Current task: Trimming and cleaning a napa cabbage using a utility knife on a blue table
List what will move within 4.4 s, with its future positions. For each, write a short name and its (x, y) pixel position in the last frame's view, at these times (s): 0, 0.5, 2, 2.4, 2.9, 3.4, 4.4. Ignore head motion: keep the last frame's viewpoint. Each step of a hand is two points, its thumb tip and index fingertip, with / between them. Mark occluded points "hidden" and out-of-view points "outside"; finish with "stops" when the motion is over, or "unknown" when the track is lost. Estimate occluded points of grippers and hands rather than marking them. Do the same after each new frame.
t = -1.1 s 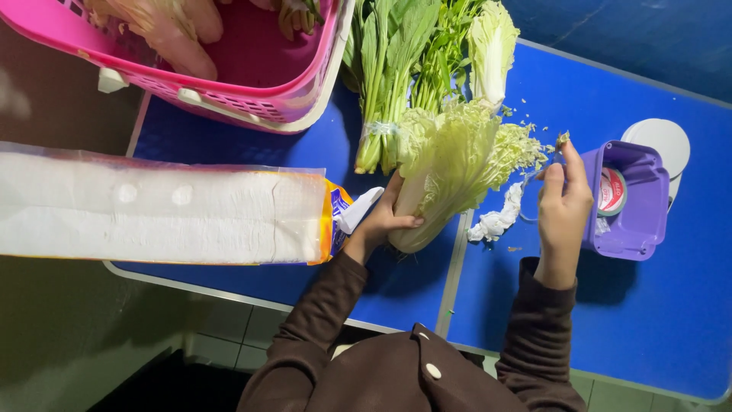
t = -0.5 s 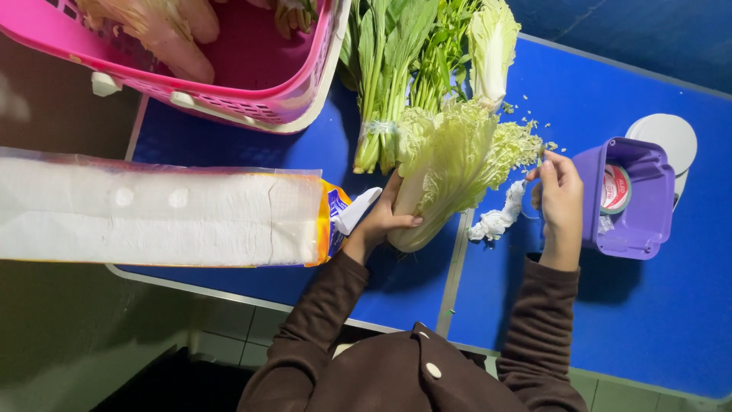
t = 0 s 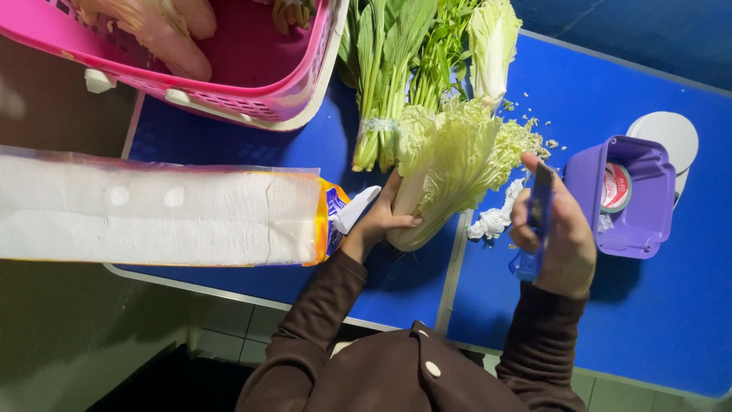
large leafy napa cabbage: (444, 174) (445, 176) (444, 178) (450, 181) (454, 184) (453, 187) (458, 224)
blue utility knife: (536, 220) (512, 211) (551, 224) (529, 226) (526, 194) hidden hidden
left hand: (418, 220)/(410, 160) (424, 229)/(414, 169) (420, 225)/(415, 164) (420, 230)/(417, 169) (420, 237)/(407, 169) (405, 231)/(418, 181) (393, 260)/(422, 201)
right hand: (561, 194)/(524, 153) (528, 175)/(506, 139) (567, 193)/(526, 167) (541, 185)/(505, 152) (531, 189)/(527, 156) (563, 177)/(575, 149) (537, 178)/(567, 155)

